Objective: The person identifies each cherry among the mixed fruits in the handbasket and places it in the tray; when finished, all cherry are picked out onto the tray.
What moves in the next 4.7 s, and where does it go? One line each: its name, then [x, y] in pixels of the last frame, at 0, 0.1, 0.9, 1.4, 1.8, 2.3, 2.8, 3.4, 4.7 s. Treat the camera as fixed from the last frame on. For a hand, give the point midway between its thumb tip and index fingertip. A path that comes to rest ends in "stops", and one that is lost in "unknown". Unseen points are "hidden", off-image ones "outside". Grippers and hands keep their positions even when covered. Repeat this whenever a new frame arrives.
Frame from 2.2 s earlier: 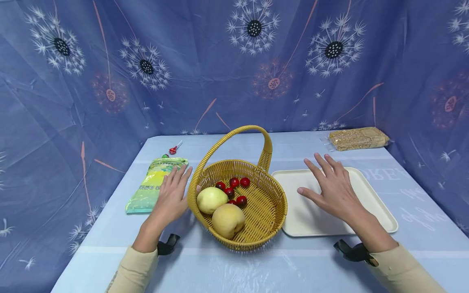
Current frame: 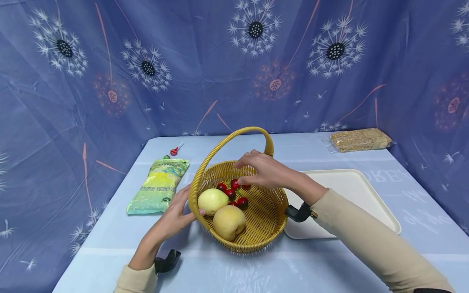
red cherry: [243, 203] [243, 203] [243, 203] [243, 203] [243, 203] [241, 201] [239, 200] [238, 198] [291, 171]
right hand: [235, 175] [234, 174] [233, 178] [231, 182] [230, 191] [235, 202] [237, 207] [237, 204] [289, 174]

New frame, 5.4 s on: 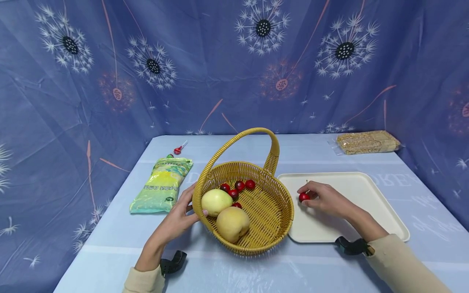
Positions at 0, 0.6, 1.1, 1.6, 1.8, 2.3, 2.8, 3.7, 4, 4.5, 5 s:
red cherry: [240, 186] [240, 186] [240, 186] [240, 186] [240, 186] [240, 186] [240, 186] [242, 190] [240, 184] [249, 175] [287, 171]
right hand: [303, 201] [304, 199] [291, 184] [255, 179] [245, 175] [234, 183] [236, 190] [239, 196] [237, 189] [247, 179] [287, 173]

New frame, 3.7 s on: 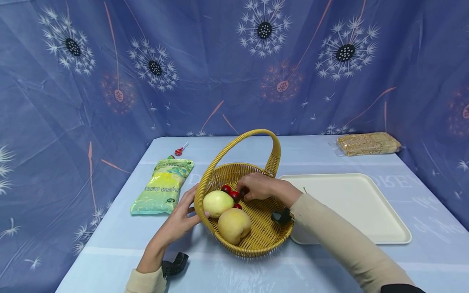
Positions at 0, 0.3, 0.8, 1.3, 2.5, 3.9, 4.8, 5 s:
red cherry: [244, 191] [242, 185] [252, 176] [290, 172] [328, 199] [331, 198] hidden hidden
right hand: [241, 197] [239, 190] [249, 180] [288, 174] [329, 199] [331, 198] [295, 185] [276, 184]

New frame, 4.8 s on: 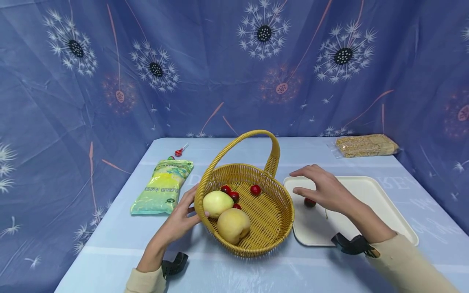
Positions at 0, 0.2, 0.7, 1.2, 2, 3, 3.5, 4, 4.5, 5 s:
red cherry: [255, 190] [255, 190] [255, 190] [251, 191] [245, 193] [292, 185] [320, 205] [321, 208] stops
right hand: [294, 184] [275, 184] [247, 176] [241, 183] [243, 199] [290, 189] [320, 208] [322, 211] [311, 199] [275, 189]

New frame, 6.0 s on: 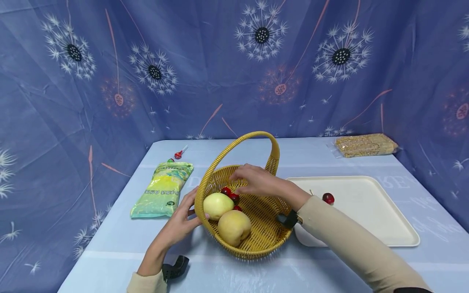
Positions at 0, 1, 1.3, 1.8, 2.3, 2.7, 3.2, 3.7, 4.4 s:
red cherry: [234, 198] [234, 198] [237, 199] [237, 190] [257, 184] [291, 188] [299, 197] [298, 197] [298, 200]
right hand: [232, 189] [233, 201] [236, 202] [235, 195] [255, 188] [291, 192] [300, 199] [298, 201] [295, 191]

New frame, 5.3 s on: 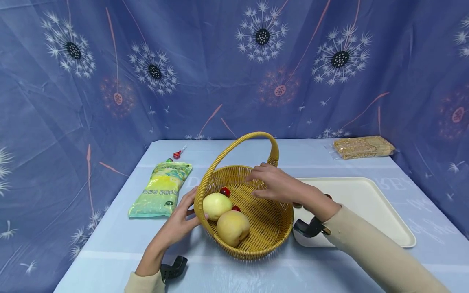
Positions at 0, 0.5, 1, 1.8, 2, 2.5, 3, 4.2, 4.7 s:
red cherry: [236, 209] [236, 209] [236, 209] [236, 207] [237, 204] [239, 190] [274, 180] [340, 204] [337, 208]
right hand: [248, 190] [235, 192] [233, 205] [237, 211] [237, 206] [240, 194] [275, 183] [343, 208] [341, 210]

